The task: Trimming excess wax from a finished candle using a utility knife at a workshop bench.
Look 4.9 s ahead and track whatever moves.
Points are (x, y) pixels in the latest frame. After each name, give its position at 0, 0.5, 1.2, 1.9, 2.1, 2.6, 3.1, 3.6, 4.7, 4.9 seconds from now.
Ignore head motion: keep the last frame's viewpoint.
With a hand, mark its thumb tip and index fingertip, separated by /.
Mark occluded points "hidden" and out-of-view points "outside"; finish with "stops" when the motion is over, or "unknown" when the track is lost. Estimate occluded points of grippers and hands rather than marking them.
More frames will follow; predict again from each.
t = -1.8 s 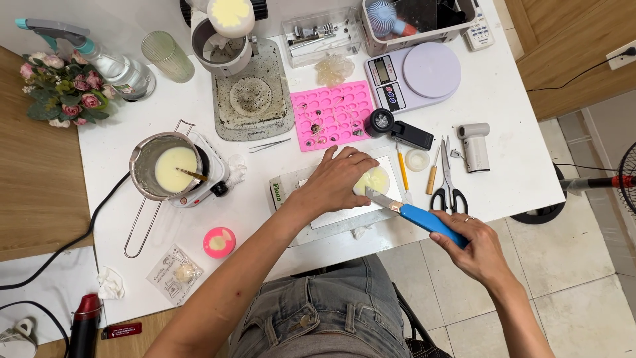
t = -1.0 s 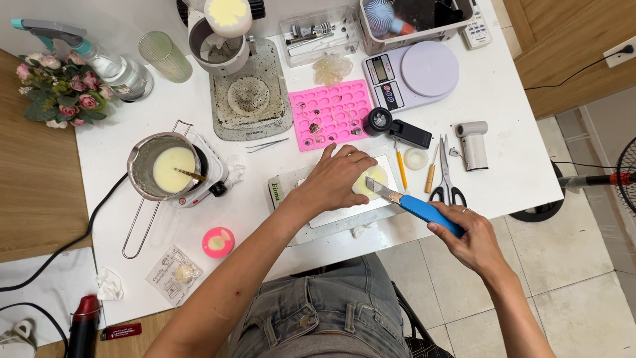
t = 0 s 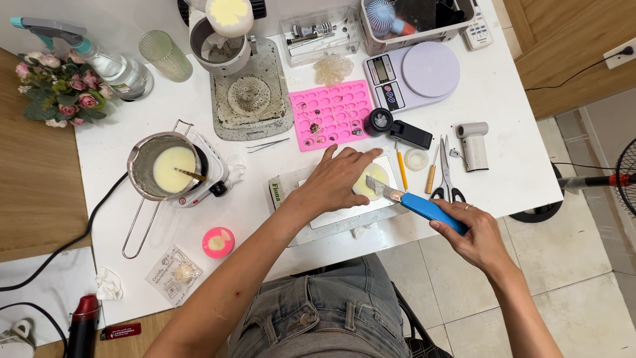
blue utility knife: (416, 205) (417, 201) (418, 200) (422, 197) (440, 202) (398, 204) (389, 203) (244, 191) (254, 190) (398, 197)
left hand: (366, 207)/(378, 153) (367, 207)/(376, 152) (366, 206)/(377, 152) (361, 205)/(370, 138) (354, 189)/(352, 135) (356, 183)/(358, 183) (341, 175)/(344, 177) (206, 163)/(208, 166) (178, 172)/(163, 168) (307, 188)/(302, 168)
right hand: (430, 225)/(434, 203) (430, 221)/(435, 201) (427, 221)/(434, 202) (432, 218)/(440, 198) (446, 224)/(455, 201) (410, 230)/(424, 204) (404, 229)/(414, 204) (268, 214)/(267, 184) (277, 211)/(279, 199) (403, 221)/(394, 212)

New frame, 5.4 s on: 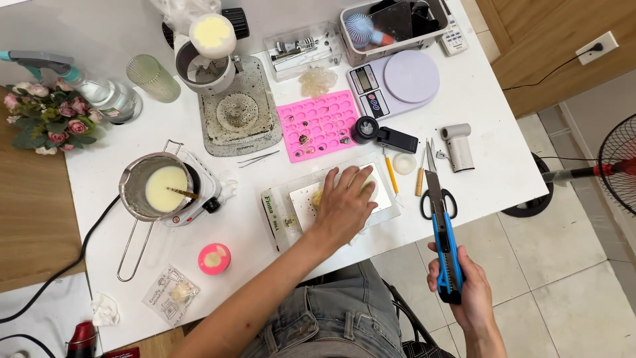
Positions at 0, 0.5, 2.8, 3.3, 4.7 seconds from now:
blue utility knife: (442, 235) (448, 232) (432, 143) (332, 132) (108, 224)
crumpled white tissue: (104, 309) (104, 309) (104, 309) (104, 309) (53, 192)
left hand: (376, 208)/(373, 186) (311, 183)/(309, 184) unknown
right hand: (465, 246)/(431, 246) (467, 241)/(435, 241) (434, 167)/(444, 150) (353, 149)/(353, 126) (134, 222)/(119, 244)

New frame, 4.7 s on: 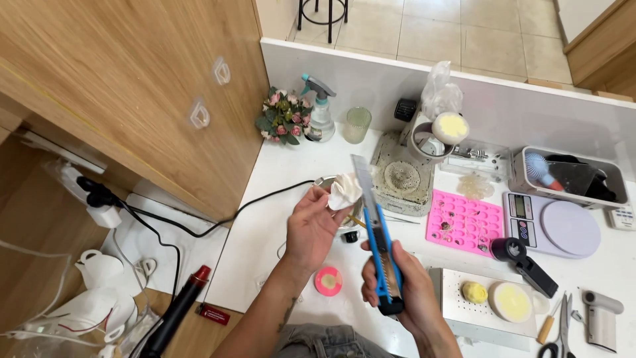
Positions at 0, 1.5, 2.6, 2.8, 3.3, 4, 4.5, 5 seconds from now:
blue utility knife: (377, 234) (376, 276) stops
round white mold with yellow wax: (511, 301) (511, 301) (511, 301) (511, 301) (511, 301) (511, 310) outside outside
small yellow candle mold: (474, 291) (474, 291) (474, 291) (474, 291) (481, 302) (417, 245) stops
round pink mold with wax: (328, 281) (328, 281) (328, 281) (328, 281) (328, 281) (328, 281) (328, 281) (327, 295)
crumpled white tissue: (344, 191) (265, 176) (262, 226) stops
left hand: (321, 196)/(323, 198) (262, 180)/(251, 170) (341, 308)/(329, 271) (375, 307)/(367, 278) (481, 317)/(485, 287) (416, 255)/(416, 239) (404, 265)/(407, 243) (335, 313)/(322, 279)
right hand: (398, 243)/(364, 249) (390, 297)/(382, 303) (418, 321)/(422, 305) (428, 318)/(435, 295) (500, 329)/(523, 294) (499, 326)/(529, 291) outside (383, 326)/(383, 304)

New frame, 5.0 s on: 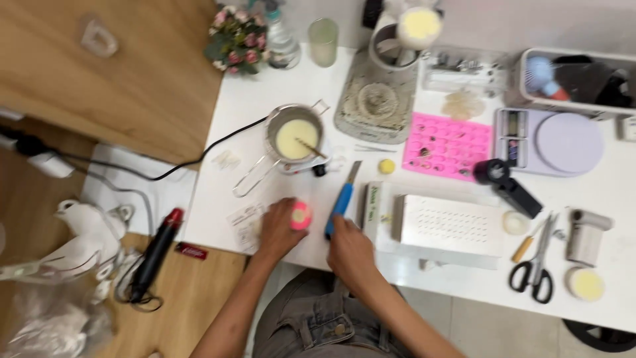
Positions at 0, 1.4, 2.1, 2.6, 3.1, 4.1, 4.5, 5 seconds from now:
blue utility knife: (344, 199) (492, 272) (496, 266) (505, 267) (503, 263) (516, 246) (524, 229) (529, 221)
round pink mold with wax: (299, 215) (466, 205) stops
left hand: (303, 230)/(288, 200) (466, 225)/(474, 184) (463, 225)/(472, 184) (458, 226)/(473, 185) (445, 223)/(481, 189) (455, 228)/(490, 199) (456, 225)/(490, 198) (464, 228)/(489, 194)
right hand: (347, 240)/(347, 220) (498, 305)/(515, 278) (503, 297)/(520, 270) (516, 298)/(530, 270) (521, 292)/(529, 264) (547, 266)/(545, 237) (555, 243)/(547, 214) (563, 235)/(550, 206)

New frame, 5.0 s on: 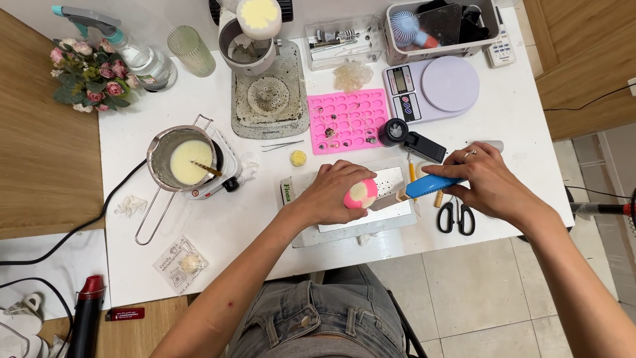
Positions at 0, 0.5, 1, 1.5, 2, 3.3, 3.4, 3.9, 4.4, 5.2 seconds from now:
blue utility knife: (418, 188) (435, 207) (445, 236) (394, 242) (394, 238) (398, 231) (397, 231) (407, 227) (387, 214) (409, 211)
left hand: (360, 218)/(373, 177) (360, 200)/(356, 197) (181, 170)/(179, 157) (353, 226)/(359, 175) (360, 221)/(361, 171) (364, 218)/(361, 173) (363, 218)/(361, 173) (359, 219)/(363, 171) (345, 208)/(340, 177) (189, 172)/(181, 166)
right hand: (441, 195)/(423, 172) (455, 225)/(445, 196) (447, 257)/(453, 227) (403, 263)/(411, 239) (401, 258)/(413, 237) (403, 251)/(411, 231) (405, 251)/(413, 230) (414, 247)/(424, 226) (401, 232)/(407, 206) (418, 225)/(424, 200)

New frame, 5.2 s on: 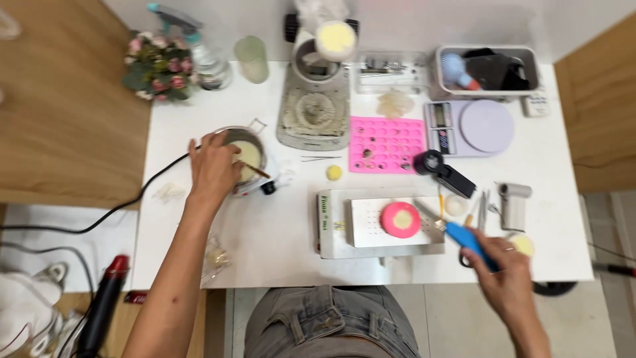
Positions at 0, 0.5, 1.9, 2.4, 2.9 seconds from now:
blue utility knife: (457, 233) (453, 237) (490, 257) (491, 277) (478, 273)
left hand: (247, 165)/(240, 158) (406, 201)/(412, 195) (231, 163)/(245, 154) unknown
right hand: (466, 247)/(474, 224) (466, 256)/(473, 237) (497, 274)/(502, 258) (498, 280)/(490, 281) (477, 276)/(463, 283)

